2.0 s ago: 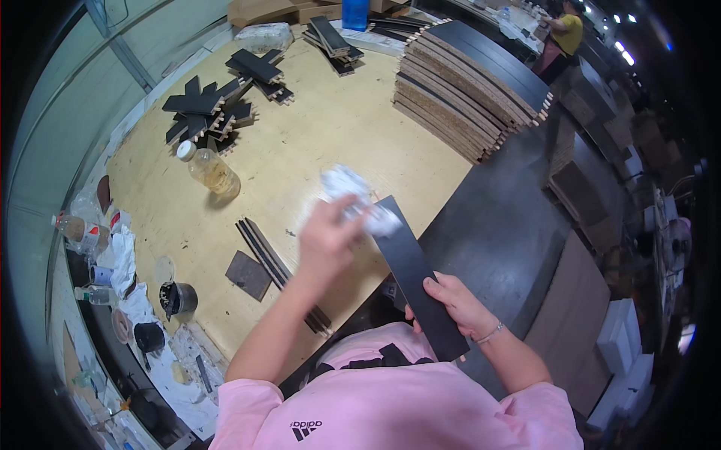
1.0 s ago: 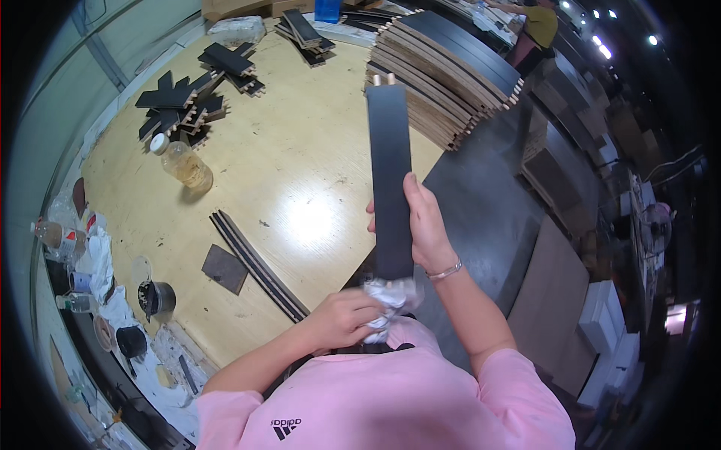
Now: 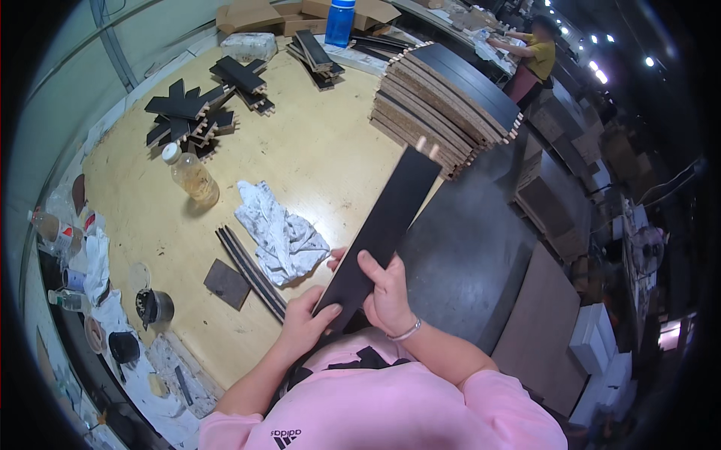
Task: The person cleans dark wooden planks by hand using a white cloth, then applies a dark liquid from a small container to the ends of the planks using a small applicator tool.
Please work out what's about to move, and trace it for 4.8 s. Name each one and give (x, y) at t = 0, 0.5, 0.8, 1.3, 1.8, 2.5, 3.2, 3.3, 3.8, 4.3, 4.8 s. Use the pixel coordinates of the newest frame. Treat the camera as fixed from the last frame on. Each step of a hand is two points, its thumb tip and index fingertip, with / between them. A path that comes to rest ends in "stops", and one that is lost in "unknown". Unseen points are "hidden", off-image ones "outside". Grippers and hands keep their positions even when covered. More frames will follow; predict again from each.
dark wooden plank with dowels: (376, 238) (358, 289) (367, 264) (340, 288) (340, 290) (339, 291) (293, 286) (248, 287) (200, 298) (202, 296) (199, 301)
left hand: (337, 311)/(335, 300) (300, 340)/(298, 333) (331, 327)/(331, 322) (152, 312)/(147, 308) (143, 310)/(141, 313) (154, 303)/(151, 306) (153, 302)/(151, 306) (154, 302)/(152, 305) (164, 302)/(161, 306) (166, 302)/(163, 307) (169, 306)/(166, 309)
right hand: (363, 250)/(352, 245) (389, 249)/(366, 253) (359, 261)/(345, 270) (335, 292)/(333, 284) (337, 300)/(333, 289) (338, 303)/(332, 292) (292, 301)/(290, 295) (249, 295)/(246, 292) (189, 292)/(188, 297) (193, 290)/(191, 291) (190, 297)/(191, 299)

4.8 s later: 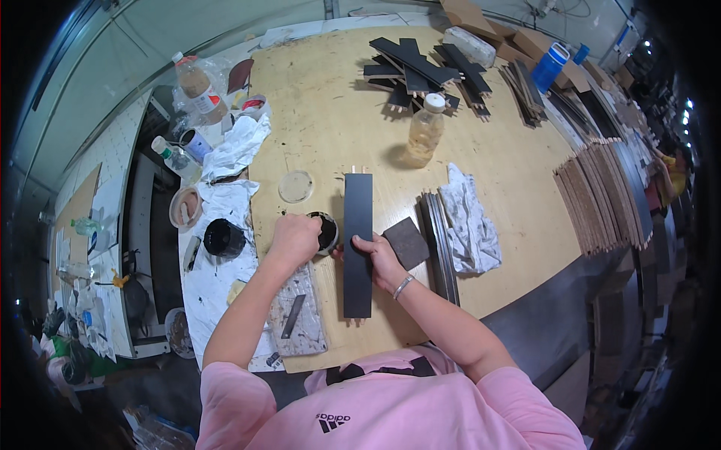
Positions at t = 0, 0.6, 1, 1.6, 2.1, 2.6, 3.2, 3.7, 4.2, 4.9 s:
dark wooden plank with dowels: (358, 245) (358, 246) (363, 243) (391, 251) (447, 298) (448, 305) (446, 306) (445, 307) stops
thin black applicator blade: hidden hidden (307, 234) (309, 235) (370, 264) (391, 267) stops
left hand: (317, 233)/(310, 233) (326, 237)/(318, 239) (311, 232)/(309, 241) (297, 235)/(300, 243) (354, 273)/(354, 255) (375, 277)/(370, 261) (366, 275)/(371, 261) stops
right hand: (353, 237)/(348, 239) (354, 237)/(348, 238) (359, 234)/(353, 234) (387, 241)/(383, 246) (456, 303)/(443, 312) (458, 316)/(443, 322) (455, 316)/(443, 323) (454, 318)/(442, 324) (452, 318)/(440, 322) (447, 316)/(437, 321)

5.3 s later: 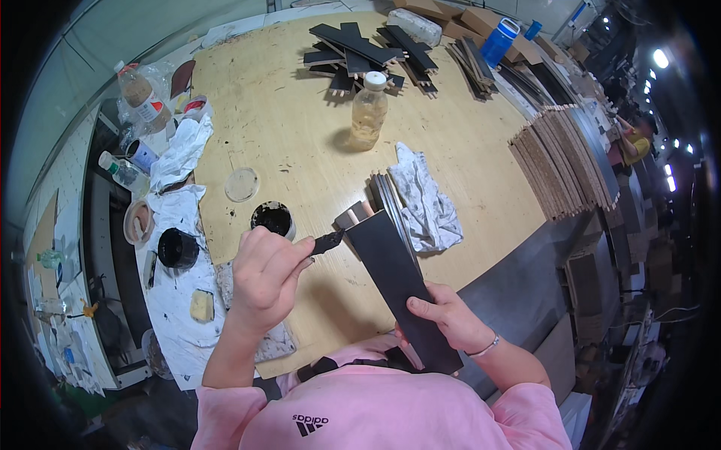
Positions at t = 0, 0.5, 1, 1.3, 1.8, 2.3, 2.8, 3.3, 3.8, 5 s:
dark wooden plank with dowels: (402, 292) (403, 294) (443, 279) (475, 278) (489, 285) (490, 286) (507, 269) (494, 241) (592, 151) (594, 149)
stained white cloth: (426, 202) (426, 202) (426, 202) (426, 202) (440, 203) (495, 172) (464, 192) (462, 238) (448, 226) (406, 283)
thin black applicator blade: (322, 244) (334, 259) (267, 218) (275, 222) stops
left hand: (308, 266)/(313, 248) (309, 272)/(316, 258) (262, 230)/(260, 216) (300, 223)/(296, 206) (431, 222)/(434, 209) (465, 188)/(478, 172) (460, 222)/(468, 204) (489, 292)/(486, 277) (445, 280)/(456, 247) (369, 251)/(367, 233)
right hand: (409, 298)/(401, 305) (410, 301)/(401, 308) (452, 278)/(438, 288) (489, 270)/(473, 278) (511, 274)/(498, 280) (511, 278)/(500, 283) (532, 257)/(517, 263) (508, 229)/(521, 224) (597, 162)/(605, 150) (444, 242)/(425, 232)

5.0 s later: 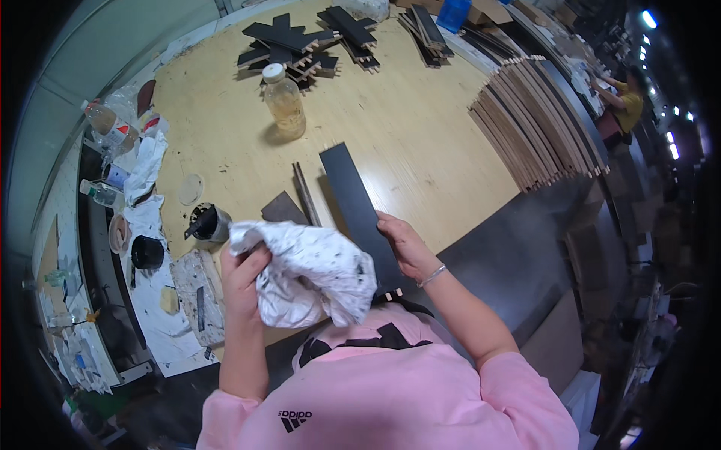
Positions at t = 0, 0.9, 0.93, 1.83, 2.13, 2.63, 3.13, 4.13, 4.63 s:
dark wooden plank with dowels: (360, 219) (430, 187) (427, 191) (459, 166) (472, 172) (407, 188) (377, 281) (377, 250) (405, 219)
stained white cloth: (310, 272) (438, 206) (438, 204) (448, 260) (392, 208) (355, 209) stops
yellow sponge: (170, 299) (170, 299) (170, 299) (170, 299) (170, 299) (170, 299) (170, 299) (371, 297) (410, 314)
left hand: (260, 243)/(258, 226) (418, 234)/(434, 220) (418, 228)/(430, 214) (412, 272)/(443, 262) (382, 222)/(396, 209) (387, 244)/(388, 240) (226, 261)/(223, 253) (362, 307)/(354, 287) (402, 333)/(416, 314)
right hand: (376, 225)/(359, 216) (454, 182)/(424, 182) (452, 182)/(423, 181) (490, 168)/(448, 166) (496, 175)/(454, 171) (455, 194)/(445, 174) (405, 280)/(416, 282) (410, 264)/(409, 279) (426, 228)/(415, 243)

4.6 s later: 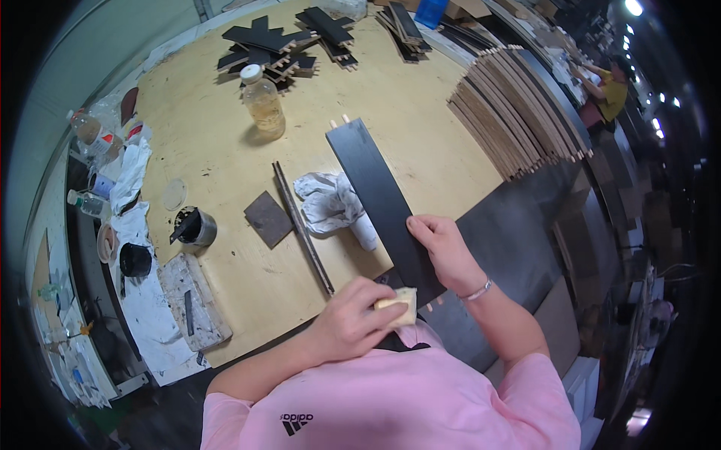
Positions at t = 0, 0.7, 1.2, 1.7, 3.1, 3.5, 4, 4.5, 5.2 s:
dark wooden plank with dowels: (385, 211) (382, 210) (374, 236) (372, 237) (368, 253) (384, 239) (398, 223) (434, 227) (398, 244)
stained white cloth: (332, 206) (332, 206) (332, 206) (332, 206) (332, 206) (332, 206) (332, 206) (391, 207) (422, 212)
yellow sponge: (397, 307) (393, 289) (298, 202) (244, 175) (267, 170) (135, 269) (158, 303) stops
left hand: (388, 326)/(401, 306) (378, 306)/(399, 290) (269, 211)/(288, 186) (242, 200)/(248, 172) (264, 196)/(273, 167) (147, 283)/(131, 269) (245, 240)/(232, 217) (367, 213)/(375, 191) (395, 249)/(422, 229)
right hand: (407, 220)/(397, 235) (399, 209)/(386, 227) (399, 245)/(396, 259) (402, 244)/(401, 262) (379, 266)/(376, 289) (397, 253)/(385, 273) (402, 236)/(387, 249) (433, 236)/(418, 241) (406, 242)/(393, 273)

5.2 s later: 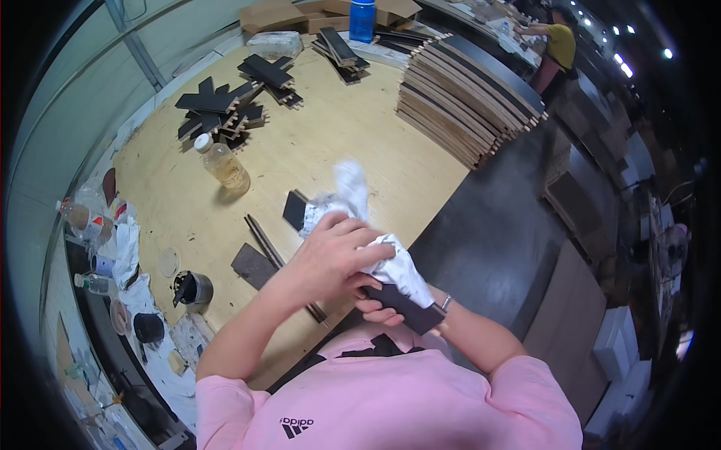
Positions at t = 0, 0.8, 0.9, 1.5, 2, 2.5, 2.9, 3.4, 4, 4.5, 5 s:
dark wooden plank with dowels: (363, 264) (369, 235) (362, 243) (391, 203) (396, 195) (398, 194) (346, 212) (305, 218) (338, 200) (346, 199) (343, 270)
stained white cloth: (363, 234) (328, 221) (372, 243) (383, 220) (372, 255) (303, 236) (297, 241) stops
yellow sponge: (177, 362) (177, 362) (177, 362) (177, 362) (177, 362) (177, 362) (166, 359) (165, 344) (321, 286) (300, 281) (261, 237)
left hand: (359, 270)/(376, 247) (335, 240)/(334, 214) (355, 255)/(372, 230) (365, 259)/(385, 242) (367, 291)/(384, 284) (321, 272)/(328, 254) (171, 350)/(165, 345) (177, 352)/(160, 344) (319, 309)/(330, 286) (296, 302)/(308, 280) (263, 258)/(256, 228)
right hand: (370, 261)/(365, 292) (380, 246)/(376, 240) (379, 258)/(375, 244) (398, 213)/(392, 210) (403, 194)/(394, 192) (403, 191)/(397, 186) (352, 209)/(346, 206) (306, 217)/(305, 211) (337, 200)/(339, 199) (347, 200)/(347, 197) (369, 299)/(363, 284)

